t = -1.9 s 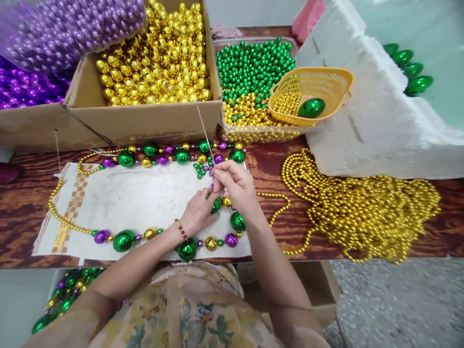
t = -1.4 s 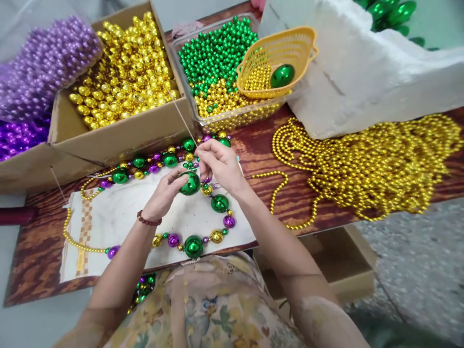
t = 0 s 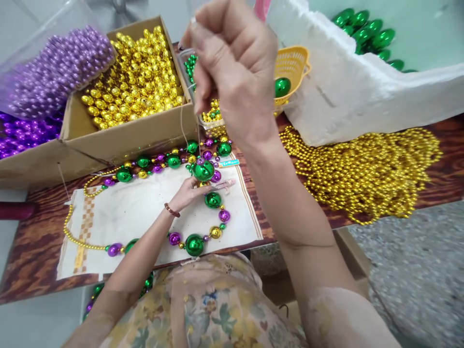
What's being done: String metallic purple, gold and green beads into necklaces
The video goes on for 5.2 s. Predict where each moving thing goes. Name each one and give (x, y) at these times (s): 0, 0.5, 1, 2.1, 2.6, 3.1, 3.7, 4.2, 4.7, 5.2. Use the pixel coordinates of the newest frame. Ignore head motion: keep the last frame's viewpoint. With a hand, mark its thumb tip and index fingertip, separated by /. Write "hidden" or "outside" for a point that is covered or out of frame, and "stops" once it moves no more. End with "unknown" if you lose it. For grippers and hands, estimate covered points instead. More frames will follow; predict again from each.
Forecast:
partly strung purple, gold and green necklace: (194, 245) (193, 246) (195, 245) (196, 244) (197, 231) (195, 231) (196, 230) (198, 231) stops
long beading needle: (194, 24) (313, 32) (295, 94) hidden (78, 61) (158, 137) (211, 111) (233, 127) (230, 116) (207, 143)
left hand: (213, 188)/(212, 182) (198, 182)/(201, 184) (205, 194)/(206, 189) (231, 217)/(227, 206) (188, 208)/(190, 212) (177, 194)/(189, 194) (187, 193)/(194, 195) (186, 190)/(190, 193) (188, 192)/(191, 194) (184, 191)/(187, 192)
right hand: (199, 20)/(204, 36) (292, 79)/(298, 83) (288, 127)/(290, 128) unknown

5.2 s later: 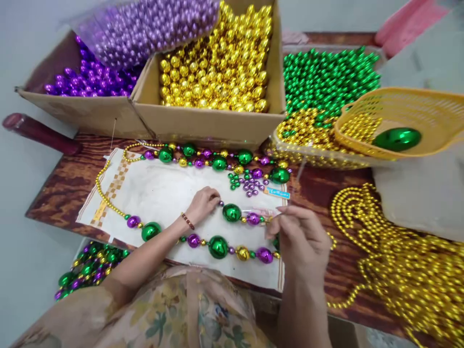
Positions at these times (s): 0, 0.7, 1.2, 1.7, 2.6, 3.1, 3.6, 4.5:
long beading needle: (299, 174) (267, 196) (261, 184) (263, 184) (223, 190) (220, 192) (216, 195) (220, 196)
medium gold bead: hidden hidden hidden hidden (206, 164) (204, 163) (202, 162) (214, 173)
left hand: (219, 197)/(221, 200) (218, 96)/(222, 93) (226, 92)/(227, 95) (229, 101)/(230, 90) (205, 162)/(204, 150) (205, 164)/(205, 155) (198, 155)/(202, 156) (212, 170)/(214, 164)
right hand: (283, 216)/(283, 209) (262, 221)/(259, 219) (262, 214)/(256, 212) (262, 216)/(257, 214) (234, 217)/(227, 216) (230, 217)/(223, 216) (227, 219)/(220, 218) (224, 212)/(218, 211)

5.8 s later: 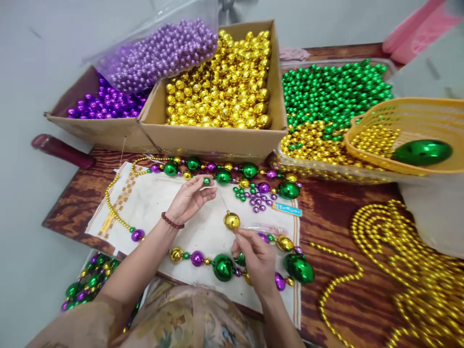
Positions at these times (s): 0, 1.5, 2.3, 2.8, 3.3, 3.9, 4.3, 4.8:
long beading needle: (223, 201) hidden hidden (206, 189) (205, 193) stops
medium gold bead: (232, 221) hidden hidden (216, 210) stops
small green bead: (207, 181) hidden hidden (210, 198) stops
medium purple bead: hidden hidden hidden (183, 159) (192, 164) stops
left hand: (205, 179)/(210, 177) (129, 110)/(132, 110) (139, 108)/(135, 108) (178, 156)/(181, 152) (187, 162)/(190, 162) (188, 165)/(189, 163) stops

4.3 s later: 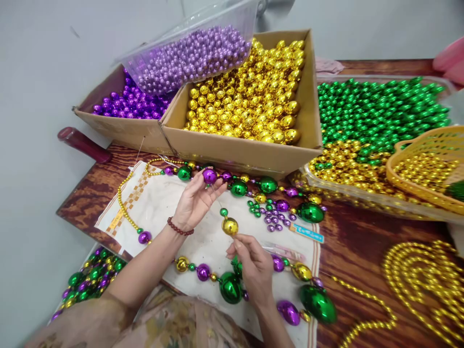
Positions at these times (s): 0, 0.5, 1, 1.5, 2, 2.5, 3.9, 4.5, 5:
long beading needle: (222, 207) (223, 207) (220, 206) (228, 215) (251, 247) (259, 234) (226, 210) (225, 211) (224, 204)
medium gold bead: (230, 226) (230, 225) (225, 220) (237, 228) (276, 263) (285, 260) (236, 230) (236, 230) (228, 217)
medium purple bead: (210, 176) (211, 177) (215, 188) (228, 206) (248, 242) (259, 232) (222, 204) (222, 205) (221, 195)
left hand: (204, 175)/(208, 170) (207, 177)/(210, 171) (214, 190)/(213, 178) (226, 205)/(231, 192) (350, 181)/(365, 177) (376, 169)/(389, 166) (212, 176)/(217, 177) (211, 178)/(216, 179) (220, 179)/(222, 180)
right hand: (236, 240)/(232, 240) (236, 239)/(232, 240) (230, 237)/(224, 232) (239, 235)/(234, 239) (264, 256)/(252, 261) (272, 256)/(263, 263) (243, 240)/(240, 246) (242, 240)/(239, 247) (229, 225)/(228, 231)

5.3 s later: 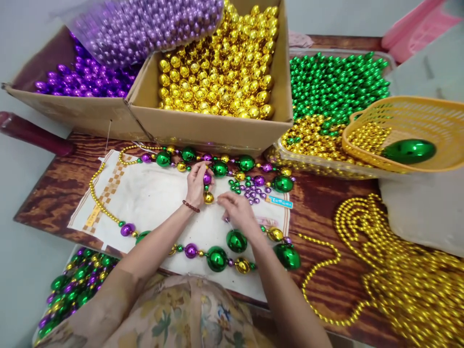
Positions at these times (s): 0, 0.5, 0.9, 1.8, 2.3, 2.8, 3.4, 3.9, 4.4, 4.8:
long beading needle: (208, 184) (217, 173) (253, 165) (260, 147) (325, 71) (251, 129) (250, 144) (237, 157) (226, 167) (220, 173)
medium gold bead: (209, 198) (210, 205) (210, 207) (213, 210) (213, 208) (210, 207) stops
small green bead: (207, 189) hidden hidden hidden hidden (201, 204) stops
medium purple bead: (207, 179) (219, 189) (217, 192) (215, 200) (212, 192) (193, 199) stops
small gold bead: (206, 168) (223, 172) (239, 176) hidden hidden hidden hidden hidden hidden hidden
large green bead: (407, 149) (407, 149) (407, 149) (407, 149) (407, 149) (407, 149) (407, 149) (407, 149) (446, 131) (222, 167)
left hand: (208, 162)/(210, 164) (225, 179)/(222, 171) (228, 186)/(229, 184) (229, 192)/(229, 191) (213, 185)/(217, 183) (188, 190)/(190, 192) (185, 188)/(187, 190) (424, 152)/(421, 149) (448, 153)/outside (234, 173)/(234, 148)
right hand: (219, 197)/(218, 200) (219, 169)/(219, 175) (259, 152)/(254, 161) (248, 168)/(244, 174) (288, 117)/(277, 134) (236, 156)/(233, 158) (235, 172)/(229, 174) (214, 201)/(205, 196) unknown

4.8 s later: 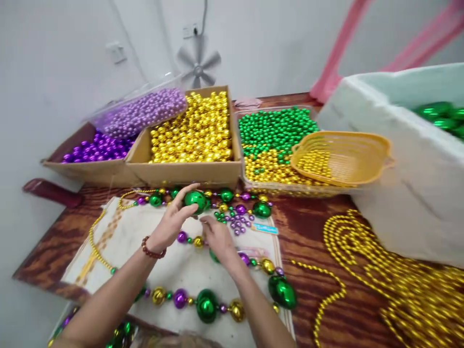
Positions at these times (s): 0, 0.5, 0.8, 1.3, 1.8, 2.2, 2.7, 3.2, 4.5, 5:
long beading needle: (201, 208) (187, 203) (181, 213) (175, 221) (178, 221) (173, 204) (192, 221) (194, 245) (175, 215) (173, 217)
large green bead: (194, 201) (160, 207) (157, 198) (158, 194) (156, 198) (173, 212) (193, 223) (193, 244) (184, 226) (182, 227)
left hand: (197, 205)/(199, 186) (156, 203)/(160, 194) (153, 197)/(156, 190) (152, 191)/(154, 188) (154, 198)/(155, 187) (169, 214)/(168, 200) (167, 212)/(170, 203) (223, 218)/(230, 222) (154, 194)/(158, 193) (154, 195)/(158, 195)
right hand: (204, 224)/(197, 223) (192, 227)/(189, 225) (190, 235)/(186, 235) (187, 241)/(181, 241) (185, 236)/(181, 237) (182, 232)/(178, 227) (195, 235)/(192, 240) (202, 248)/(198, 262) (190, 238)/(188, 242) (188, 238)/(187, 244)

